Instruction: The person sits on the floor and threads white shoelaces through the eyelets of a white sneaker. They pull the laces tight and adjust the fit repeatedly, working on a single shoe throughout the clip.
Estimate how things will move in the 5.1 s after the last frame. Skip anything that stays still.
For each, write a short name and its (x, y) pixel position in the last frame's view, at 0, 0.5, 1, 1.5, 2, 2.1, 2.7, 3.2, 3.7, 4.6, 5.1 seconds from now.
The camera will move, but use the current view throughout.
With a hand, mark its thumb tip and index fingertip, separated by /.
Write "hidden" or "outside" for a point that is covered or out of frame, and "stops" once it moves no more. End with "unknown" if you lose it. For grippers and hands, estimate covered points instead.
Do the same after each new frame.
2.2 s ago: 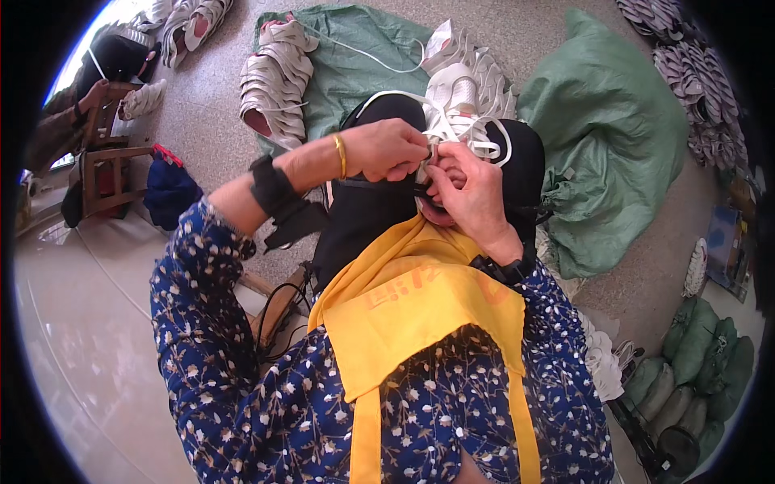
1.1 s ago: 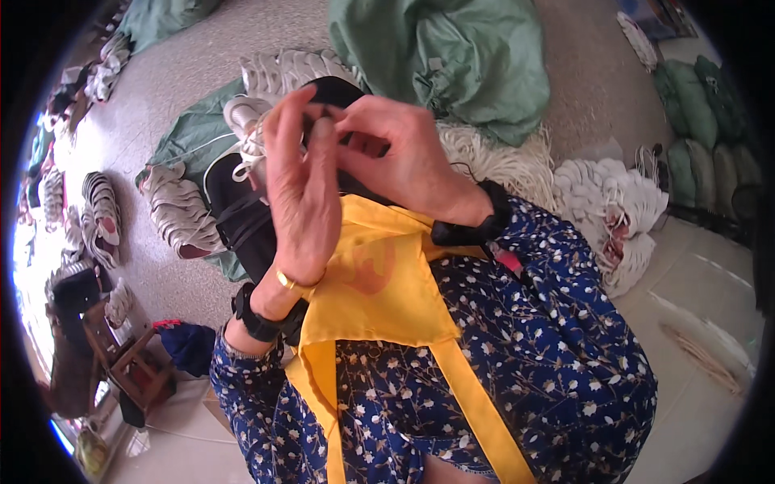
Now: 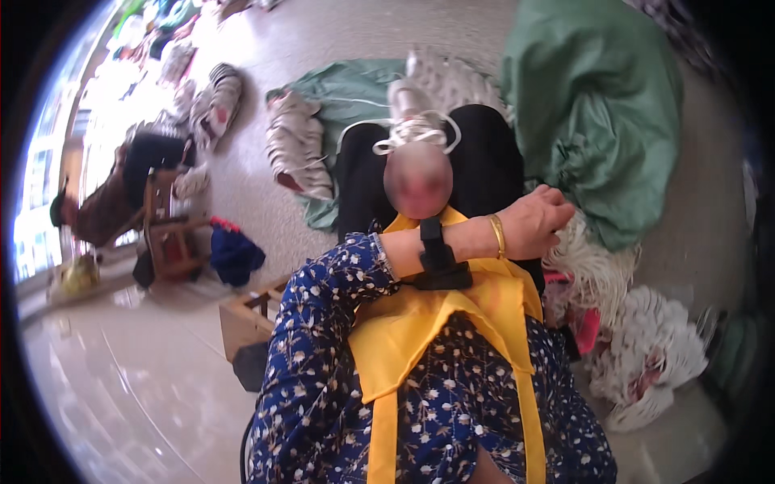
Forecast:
white and pink sneaker upper: (417, 151) (417, 151) (417, 151) (432, 169) (438, 160) (439, 161) (441, 163) (443, 161) (446, 160) stops
white shoelace: (418, 131) (418, 131) (444, 149) (434, 156) (441, 148) (444, 149) (446, 150) (420, 146) (435, 140) (454, 144) (455, 146)
left hand: (554, 237)/(557, 224) (359, 139)/(353, 127) (393, 141)/(401, 132) (347, 180)/(352, 166) (315, 193)/(305, 192) (318, 193)/(308, 192) (306, 212)/(299, 211) (277, 149)/(278, 150) (339, 151)/(344, 156) (407, 168)/(406, 172) (405, 179)/(402, 171)
right hand: (544, 280)/(542, 281) (575, 225)/(573, 221) (465, 140)/(460, 131) (440, 183)/(435, 177) (421, 193)/(414, 183) (426, 193)/(419, 183) (425, 194)/(419, 186) (420, 186)/(419, 172) (418, 181)/(422, 171) (418, 183)/(422, 177) (423, 185)/(425, 177)

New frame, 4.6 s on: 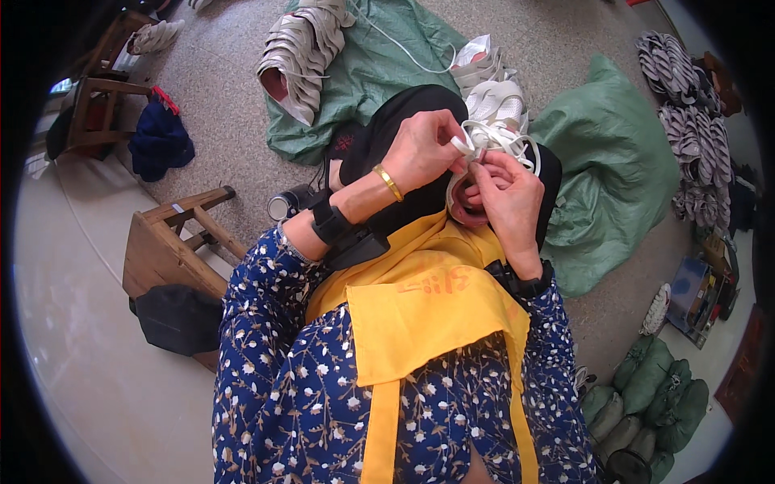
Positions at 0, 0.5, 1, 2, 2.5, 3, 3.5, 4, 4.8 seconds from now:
white shoelace: (494, 138) (494, 140) (499, 142) (505, 137) (513, 146) (527, 154) (523, 151) (521, 145) (527, 152)
left hand: (467, 142)/(459, 143) (459, 150)/(460, 141) (459, 147)/(458, 142) (456, 144)/(453, 141) (460, 143)/(461, 141) (475, 153)/(468, 148) (467, 147)/(458, 144) (452, 111)/(449, 114) (464, 124)/(459, 127)
right hand: (474, 164)/(476, 158) (474, 167)/(477, 160) (474, 167)/(477, 158) (478, 165)/(475, 159) (477, 164)/(476, 161) (484, 167)/(485, 164) (484, 163)/(486, 163) (486, 167)/(489, 169) (509, 217)/(514, 219)

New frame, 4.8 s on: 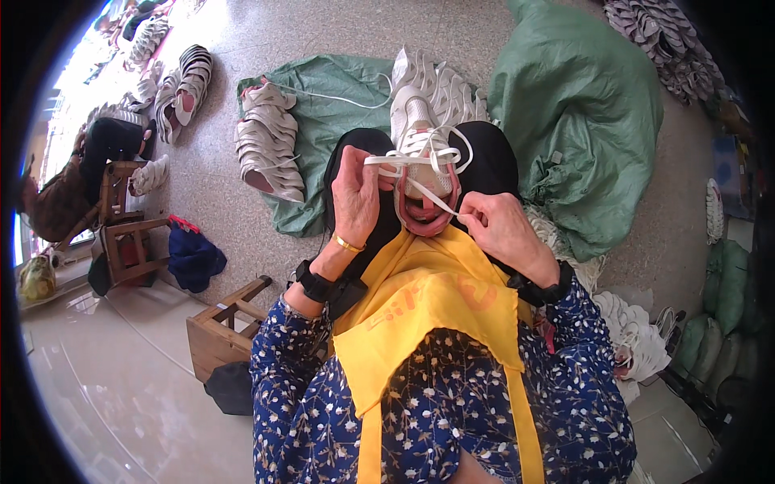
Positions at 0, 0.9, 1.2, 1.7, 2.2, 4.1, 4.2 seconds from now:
white and pink sneaker upper: (421, 165) (419, 161) (421, 161) (418, 159) (348, 154) (394, 124) (396, 124)
white shoelace: (424, 152) (419, 151) (419, 149) (419, 149) (321, 121) (380, 131) (381, 130)
left hand: (373, 157)/(373, 161) (374, 161)/(370, 163) (376, 180)/(364, 180) (422, 232)/(422, 209) (347, 200)/(332, 169) (438, 207)/(454, 177) (438, 208)/(451, 180)
right hand: (460, 214)/(468, 213) (443, 208)/(449, 203) (458, 187)/(469, 182) (446, 173)/(454, 175) (442, 208)/(437, 191) (467, 216)/(473, 195) (466, 215)/(471, 195)

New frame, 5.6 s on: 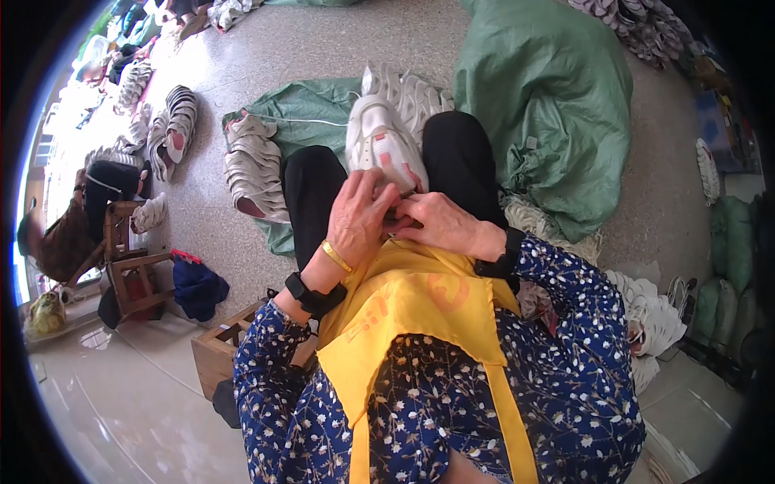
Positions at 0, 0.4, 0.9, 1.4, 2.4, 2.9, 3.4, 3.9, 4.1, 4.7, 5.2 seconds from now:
white and pink sneaker upper: (385, 155) (379, 167) (368, 172) (369, 171) (371, 172) (380, 167) (373, 156) (373, 156) (373, 156) (373, 156) (378, 168)
white shoelace: hidden hidden hidden hidden (527, 251) (541, 174) (448, 186) (470, 164) (476, 168) (403, 201) (393, 189)
left hand: (394, 214)/(392, 195) (378, 209)/(384, 199) (363, 207)/(370, 194) (370, 203)/(372, 192) (374, 203)/(374, 193) (366, 198)/(370, 188) (416, 177)/(428, 194) (360, 182)/(377, 193) (385, 185)/(383, 198) (383, 199)/(373, 194) (362, 191)/(349, 185)
right hand: (398, 236)/(391, 217) (432, 236)/(426, 225) (530, 251)/(532, 248) (513, 249)/(514, 248) (524, 249)/(527, 250) (544, 173)/(540, 175) (478, 180)/(479, 183) (564, 151)/(560, 155) (553, 145)/(551, 139) (410, 196)/(410, 194) (398, 188)/(395, 183)

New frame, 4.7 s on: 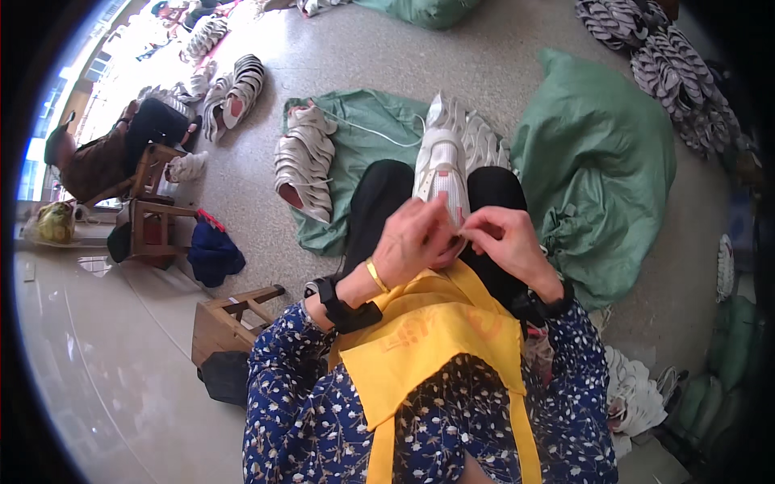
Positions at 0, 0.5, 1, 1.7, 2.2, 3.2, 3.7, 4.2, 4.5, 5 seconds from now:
white and pink sneaker upper: (441, 188) (441, 199) (442, 202) (444, 209) (444, 212) (446, 214) stops
white shoelace: (463, 235) (456, 221) (461, 224) (475, 202) (474, 194) (460, 182) (466, 184) (471, 185) (470, 186) (461, 186)
left hand: (450, 227)/(443, 220) (426, 215)/(418, 206) (427, 220)/(418, 212) (443, 184)/(426, 178) (445, 184)/(429, 181) stops
right hand: (470, 232)/(470, 230) (460, 222)/(460, 217) (465, 226)/(466, 221) (464, 197)/(471, 197) (468, 190)/(475, 188) (464, 183)/(469, 182) (460, 181)/(467, 178) (464, 182)/(468, 183) (462, 185)/(466, 188) (465, 184)/(469, 181)

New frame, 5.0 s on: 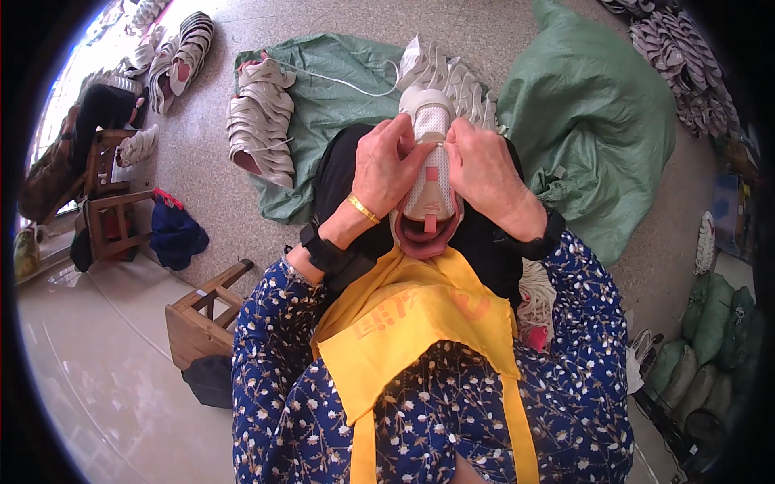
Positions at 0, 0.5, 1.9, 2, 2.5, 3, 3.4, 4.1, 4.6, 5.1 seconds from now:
white shoelace: (444, 144) (457, 146) (444, 143) (445, 143) (445, 148) (427, 144) (432, 145) (427, 145) stops
left hand: (429, 144)/(405, 143) (428, 145)/(406, 145) (420, 150)/(418, 142) (420, 148)/(419, 141) (416, 138)/(414, 135) (410, 145)/(406, 136) (419, 141)/(420, 136) (414, 139)/(413, 134) stops
right hand: (448, 142)/(454, 139) (447, 144)/(453, 141) (439, 144)/(447, 136) (439, 144)/(446, 137) (451, 144)/(452, 134) (440, 149)/(442, 138) (439, 144)/(444, 137) (435, 151)/(439, 141) stops

